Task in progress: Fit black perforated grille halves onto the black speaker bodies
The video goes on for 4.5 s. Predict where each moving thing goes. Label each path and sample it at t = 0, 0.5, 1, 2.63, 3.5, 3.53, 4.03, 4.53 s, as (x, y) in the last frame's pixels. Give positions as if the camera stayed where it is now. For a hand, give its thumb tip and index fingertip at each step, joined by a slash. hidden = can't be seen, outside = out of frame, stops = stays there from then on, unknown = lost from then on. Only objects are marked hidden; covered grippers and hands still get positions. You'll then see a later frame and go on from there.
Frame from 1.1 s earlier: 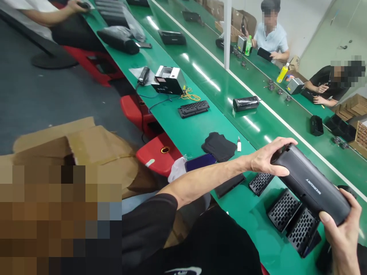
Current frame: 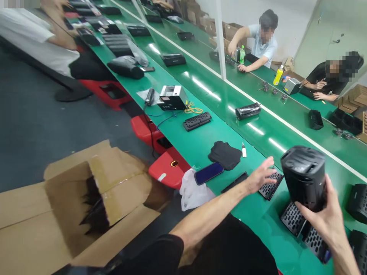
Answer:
black cylindrical speaker body: (304, 180) (298, 189) (292, 192) (279, 212) (277, 214) (278, 212) (316, 158) hidden
black perforated grille half: (235, 183) (235, 183) (235, 183) (235, 183) (235, 183) (235, 183) (242, 187) (244, 179)
left hand: (280, 176)/(282, 160) (277, 185)/(279, 157) (274, 179)/(274, 164) (267, 186)/(263, 185) (254, 208)/(253, 185) (254, 204)/(254, 183) (243, 176)/(242, 176) (240, 169)/(241, 173)
right hand: (295, 198)/(318, 174) (309, 210)/(331, 181) (306, 202)/(311, 186) (296, 211)/(295, 208) (291, 219)/(292, 208) (291, 213)/(292, 204) (321, 160)/(314, 160) (292, 160)/(294, 159)

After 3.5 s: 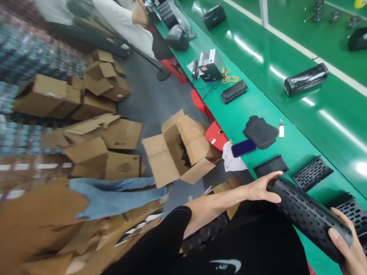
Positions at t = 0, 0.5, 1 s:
black cylindrical speaker body: (309, 216) outside hidden
left hand: (280, 202)/(283, 172) (272, 157)/(272, 156) (270, 152)/(271, 154)
right hand: (328, 226)/(331, 209) outside (350, 158)/(351, 154)

